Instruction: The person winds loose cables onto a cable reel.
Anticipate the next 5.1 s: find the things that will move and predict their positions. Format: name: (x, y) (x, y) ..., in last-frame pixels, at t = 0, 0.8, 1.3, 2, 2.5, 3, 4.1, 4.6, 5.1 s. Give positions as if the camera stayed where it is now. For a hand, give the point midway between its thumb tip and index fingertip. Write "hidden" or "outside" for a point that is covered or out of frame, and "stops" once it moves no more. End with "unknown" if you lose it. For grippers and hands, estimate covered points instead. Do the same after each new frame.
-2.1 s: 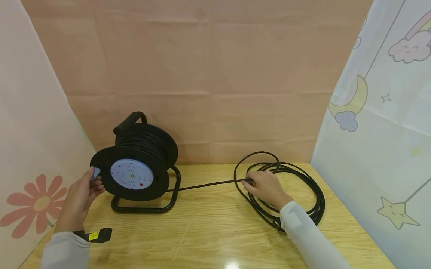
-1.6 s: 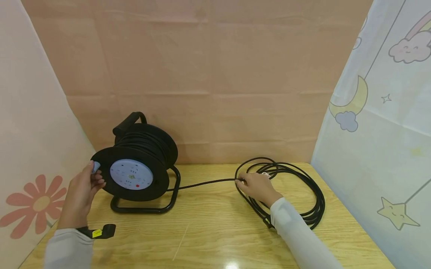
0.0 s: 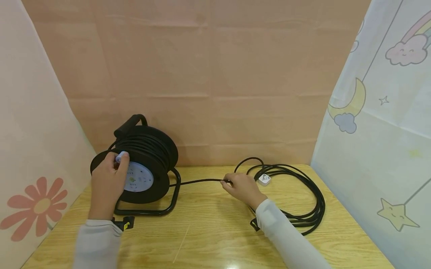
black cable with white plug: (272, 194) (271, 193) (271, 194) (271, 195) (271, 196) (274, 195) (280, 197) stops
left hand: (123, 158) (140, 163) (151, 169) (158, 176) (162, 182) (164, 185) (166, 192) (166, 193) (164, 197)
right hand: (226, 185) (220, 184) (212, 188) (213, 196) (208, 197) (232, 183) (263, 171) (281, 175) (283, 174)

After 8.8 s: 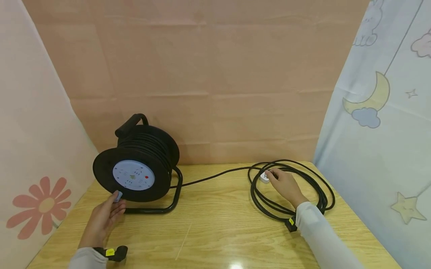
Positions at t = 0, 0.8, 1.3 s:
left hand: (121, 197) (104, 191) (96, 185)
right hand: (272, 177) (273, 183) (272, 186)

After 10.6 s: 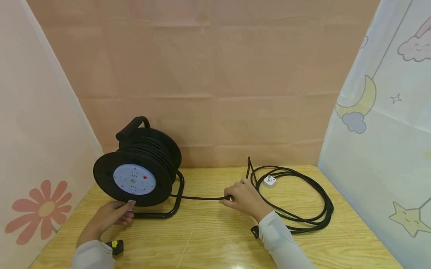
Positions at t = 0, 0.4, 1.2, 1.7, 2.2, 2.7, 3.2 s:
left hand: (133, 210) (133, 209) (125, 207) (118, 203) (113, 199) (110, 195) (102, 186)
right hand: (227, 204) (244, 180) (287, 169) (279, 167) (278, 172) (276, 167) (266, 169)

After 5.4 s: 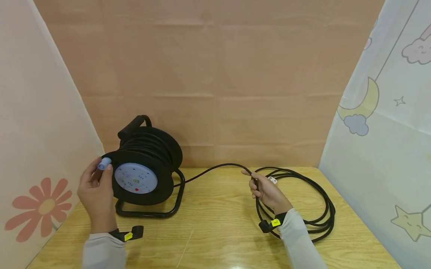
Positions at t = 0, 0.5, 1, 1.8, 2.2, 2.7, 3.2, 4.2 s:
left hand: (104, 163) (117, 159) (138, 162) (153, 169) (160, 176) (169, 189) (170, 190) (170, 194)
right hand: (251, 173) (247, 179) (241, 181) (238, 185) (234, 195) (231, 206) (234, 202) (285, 214)

